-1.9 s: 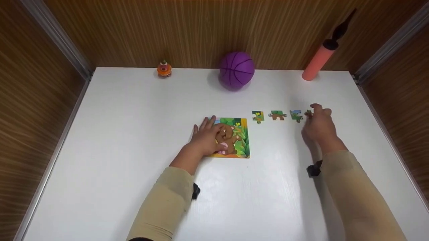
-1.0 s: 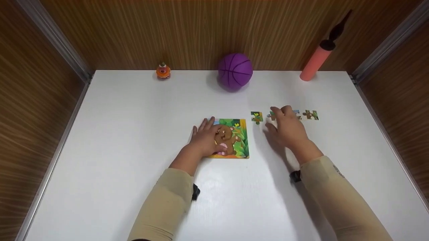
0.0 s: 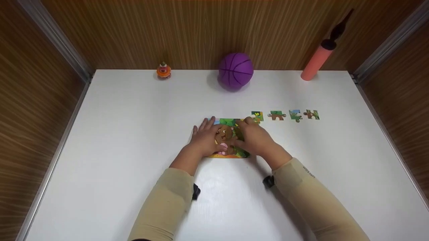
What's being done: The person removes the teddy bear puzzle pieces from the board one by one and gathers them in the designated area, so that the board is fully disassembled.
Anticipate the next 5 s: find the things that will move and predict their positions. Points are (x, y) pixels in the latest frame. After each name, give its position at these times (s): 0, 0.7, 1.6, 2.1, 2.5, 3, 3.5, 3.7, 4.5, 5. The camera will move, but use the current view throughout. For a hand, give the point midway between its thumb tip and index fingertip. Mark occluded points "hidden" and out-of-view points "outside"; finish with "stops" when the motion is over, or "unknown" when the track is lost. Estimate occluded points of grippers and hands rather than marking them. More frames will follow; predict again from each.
brown bear-torso puzzle piece: (225, 136) (225, 136) (226, 136) (226, 135) (231, 136) (244, 138) (254, 137) (257, 137) stops
right hand: (236, 130) (233, 137) (233, 135) (233, 133) (240, 133) (251, 134) (262, 134) stops

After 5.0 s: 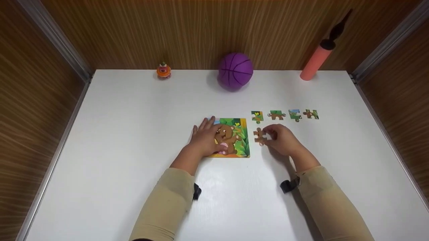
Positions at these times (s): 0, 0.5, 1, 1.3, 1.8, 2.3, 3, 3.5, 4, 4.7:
right hand: (265, 135) (268, 135) (266, 131) (257, 131) (239, 133) (227, 136) (226, 135) (226, 135) (227, 135) (230, 132)

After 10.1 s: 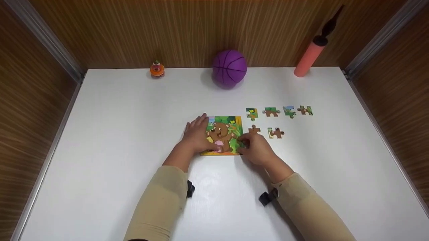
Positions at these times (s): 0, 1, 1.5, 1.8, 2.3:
green leafy corner puzzle piece: (235, 145) (235, 144) (237, 144) (241, 143) (254, 141)
right hand: (241, 144) (242, 144) (243, 145) (248, 143) (261, 141)

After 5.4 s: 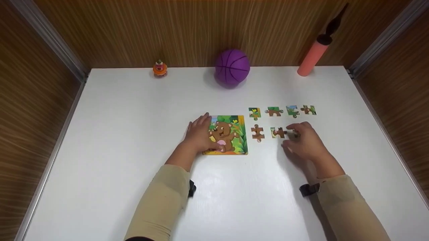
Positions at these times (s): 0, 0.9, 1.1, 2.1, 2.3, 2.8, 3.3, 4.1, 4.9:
pink and brown puzzle piece: (224, 146) (224, 146) (224, 146) (224, 146) (224, 146) (223, 146) (223, 145) (223, 145) (239, 141)
right hand: (289, 134) (262, 138) (256, 139) (231, 144) (231, 144) (232, 144) (232, 144) (230, 143) (247, 137)

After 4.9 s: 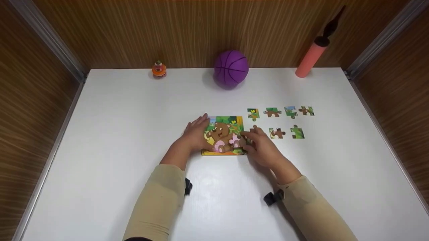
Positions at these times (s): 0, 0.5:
pink and brown puzzle piece: (238, 141) (258, 137)
right hand: (246, 138) (266, 134)

